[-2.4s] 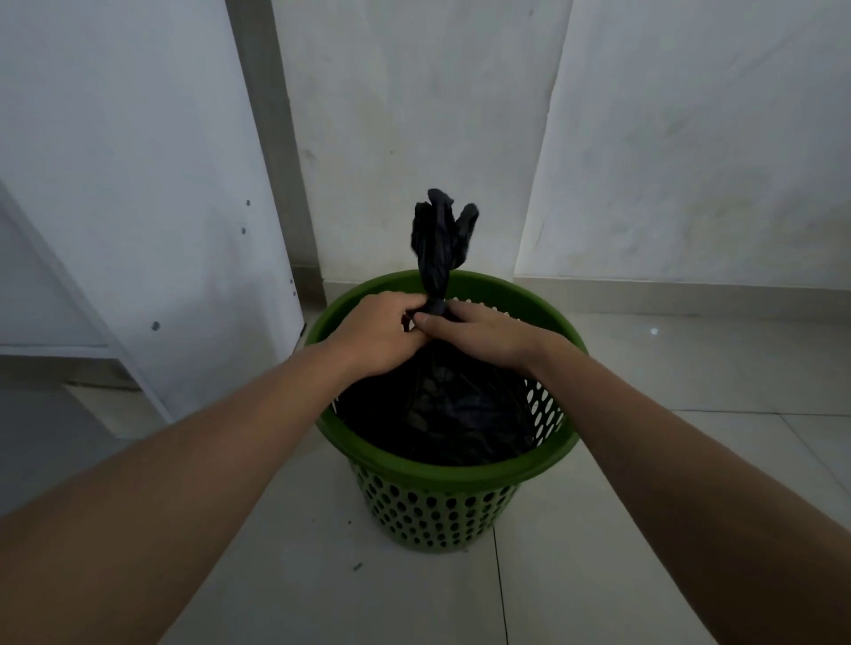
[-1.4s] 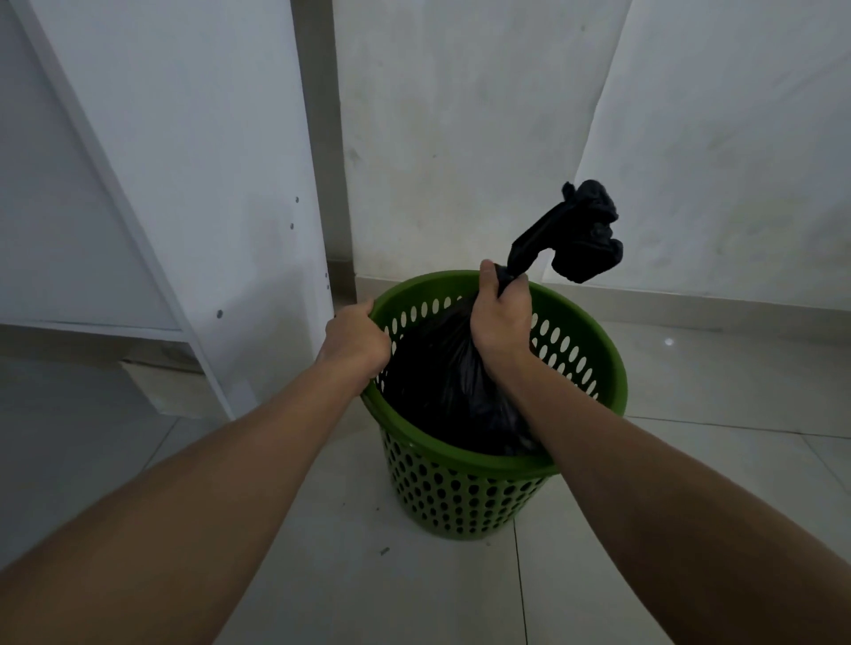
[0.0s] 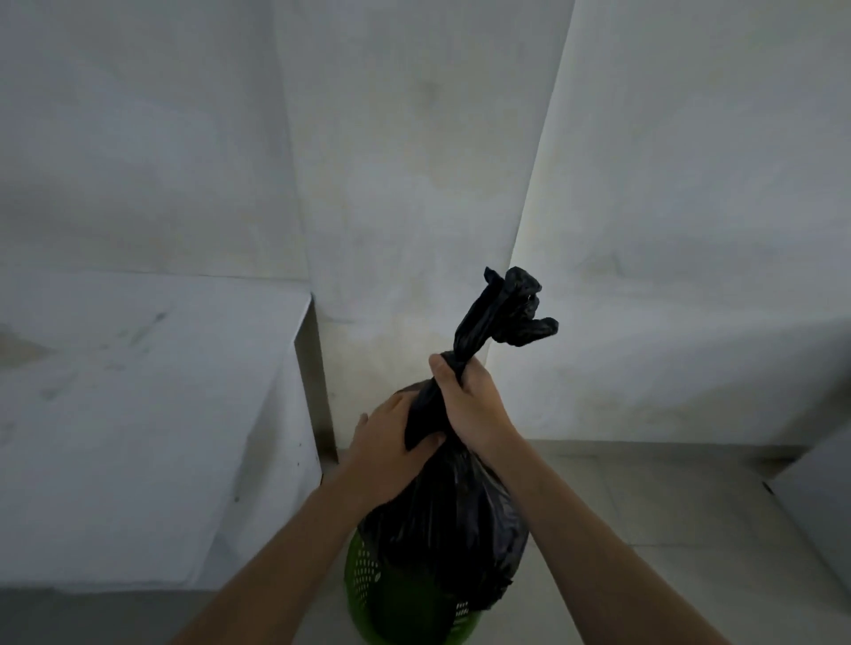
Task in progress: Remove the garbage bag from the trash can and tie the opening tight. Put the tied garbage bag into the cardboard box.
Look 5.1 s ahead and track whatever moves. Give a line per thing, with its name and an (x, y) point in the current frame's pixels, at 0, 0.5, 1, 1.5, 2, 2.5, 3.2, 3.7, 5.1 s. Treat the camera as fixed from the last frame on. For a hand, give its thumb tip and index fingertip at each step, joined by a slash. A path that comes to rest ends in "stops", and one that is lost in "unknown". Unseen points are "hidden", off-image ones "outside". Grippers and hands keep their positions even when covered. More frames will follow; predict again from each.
filled black garbage bag: (445, 499) (463, 504) outside hidden hidden hidden hidden outside outside
left hand: (445, 429)/(436, 391) (482, 359)/(402, 279) (235, 553)/(287, 553) outside unknown
right hand: (431, 355)/(430, 367) (415, 227)/(412, 268) (235, 479)/(417, 340) unknown

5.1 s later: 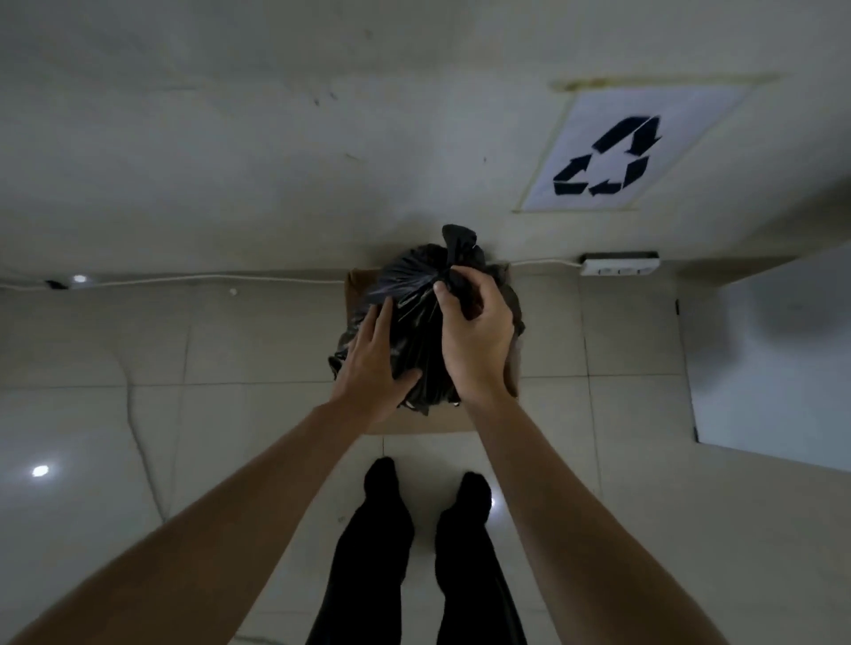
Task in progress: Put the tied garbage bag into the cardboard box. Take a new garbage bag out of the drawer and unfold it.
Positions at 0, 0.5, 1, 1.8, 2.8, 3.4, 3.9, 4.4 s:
filled black garbage bag: (420, 326) (429, 342) (433, 330) (425, 337) (425, 337) hidden hidden hidden
left hand: (420, 369)/(387, 295) (424, 348)/(409, 315) (423, 354)/(424, 321) (426, 359)/(436, 351) outside outside outside outside
right hand: (444, 282)/(452, 268) (427, 327)/(435, 324) (434, 354)/(435, 351) (456, 366)/(450, 355) outside outside outside outside

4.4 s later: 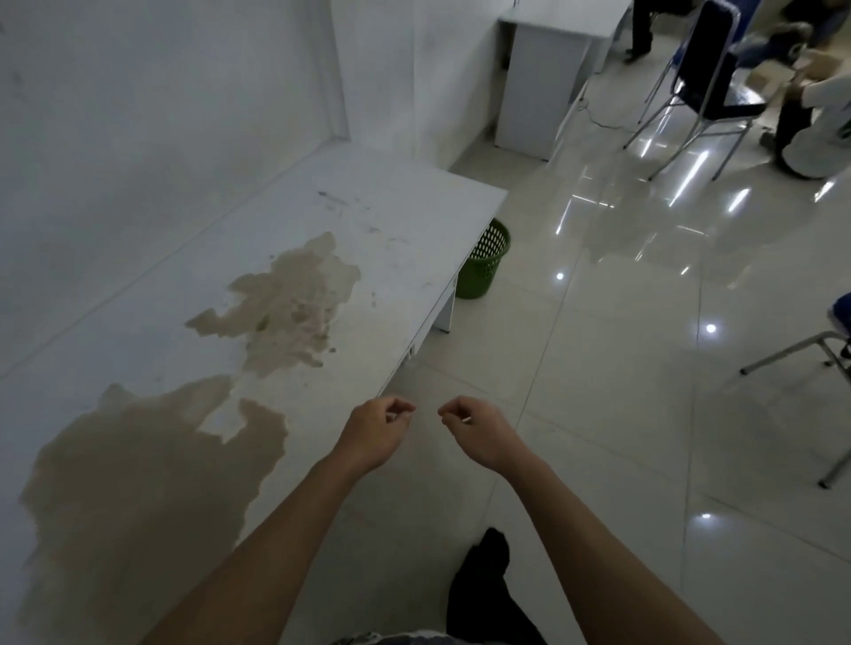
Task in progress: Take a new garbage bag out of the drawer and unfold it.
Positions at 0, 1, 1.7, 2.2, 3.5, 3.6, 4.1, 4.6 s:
new black garbage bag: hidden hidden hidden hidden (558, 258) (558, 258) (558, 258) (529, 255)
white desk drawer: hidden hidden hidden (474, 258) (501, 273) stops
left hand: (408, 412)/(415, 407) (475, 253)/(457, 243) (478, 273)/(460, 249) (466, 273)/(462, 251) (474, 264)/(463, 250) (476, 268)/(464, 250) (497, 269)/(494, 260) (471, 276)/(464, 266)
right hand: (447, 415)/(439, 415) (486, 231)/(468, 225) (487, 263)/(469, 239) (478, 259)/(474, 238) (504, 278)/(506, 280) stops

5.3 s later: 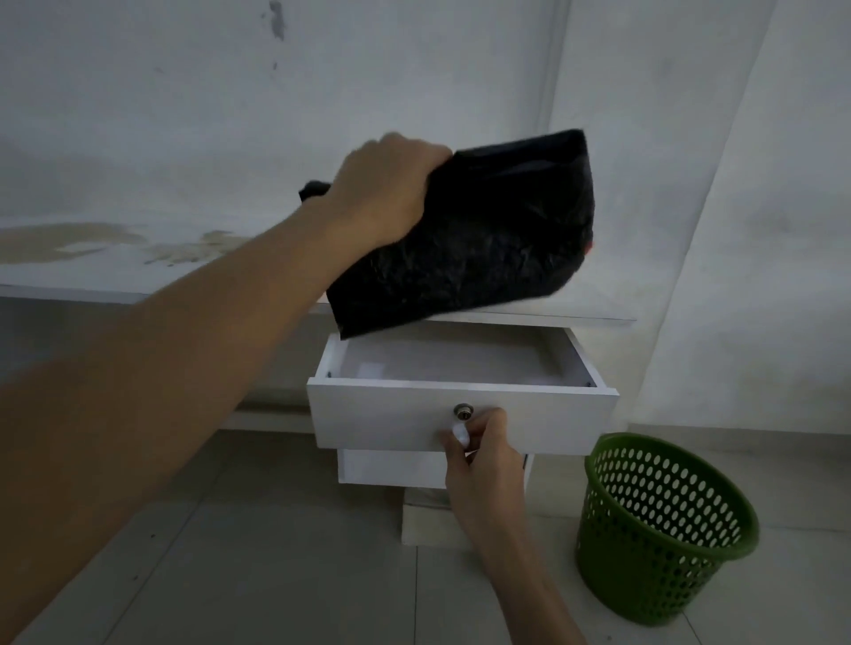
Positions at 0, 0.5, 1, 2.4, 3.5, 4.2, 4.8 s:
new black garbage bag: (459, 233) (435, 274) (423, 281) (448, 321) (558, 621) (581, 640) outside
white desk drawer: (461, 416) (463, 410) (455, 354) hidden (456, 348) stops
left hand: (417, 172)/(437, 178) (415, 290)/(432, 295) (433, 308)/(434, 290) (463, 375)/(468, 361) (450, 569)/(442, 560) (531, 561)/(530, 551) (468, 553)/(465, 543)
right hand: (454, 428)/(466, 435) (454, 423)/(463, 424) (455, 368)/(457, 365) (496, 344)/(499, 339) (584, 557)/(571, 549) (558, 560)/(554, 582) (524, 566)/(522, 565)

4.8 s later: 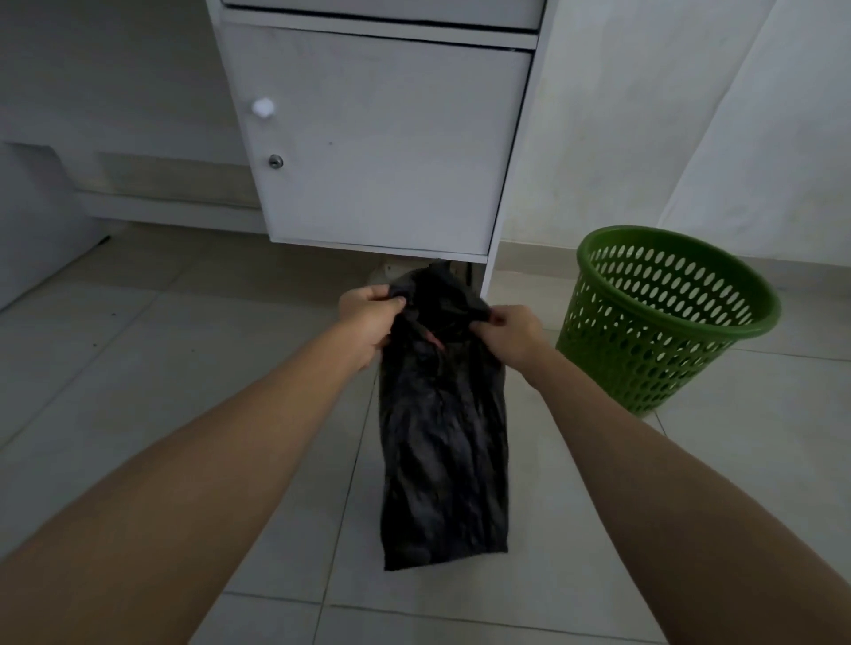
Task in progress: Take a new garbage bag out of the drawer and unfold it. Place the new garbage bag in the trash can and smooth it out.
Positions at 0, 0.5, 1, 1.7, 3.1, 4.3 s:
new black garbage bag: (443, 419) (490, 421) (540, 373) (684, 227) (713, 251) (652, 243)
left hand: (404, 302)/(403, 293) (376, 310)/(397, 297) (498, 296)/(497, 261) (715, 132)/(727, 137) (730, 189)/(678, 163) (622, 139)/(621, 126)
right hand: (473, 324)/(472, 326) (528, 300)/(519, 308) (612, 299)/(600, 278) (776, 132)/(747, 119) (834, 157)/(826, 149) (690, 304)/(678, 309)

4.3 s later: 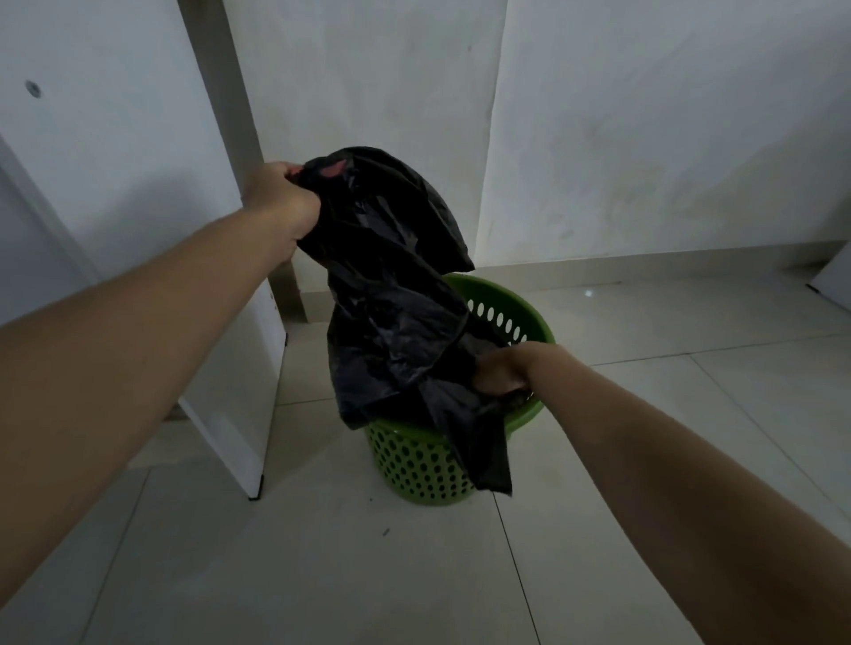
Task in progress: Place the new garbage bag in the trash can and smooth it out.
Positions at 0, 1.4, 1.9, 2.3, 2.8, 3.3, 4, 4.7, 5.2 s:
new black garbage bag: (402, 313) (418, 345) (422, 340) (416, 324) (430, 341) (434, 342) (434, 352) (437, 356) (435, 389)
left hand: (314, 195)/(316, 175) (403, 240)/(380, 268) (352, 286)/(362, 245) (375, 205)/(367, 230) (343, 267)/(340, 288) (341, 320)/(335, 330) (355, 293)/(350, 300) (354, 318)/(364, 310) (346, 453)/(336, 435)
right hand: (467, 375)/(468, 373) (465, 292)/(472, 308) (502, 317)/(490, 315) (506, 242)/(490, 233) (538, 288)/(536, 294) (542, 336)/(537, 338) (514, 292)/(515, 305) (558, 356)/(527, 332) (551, 439)/(550, 438)

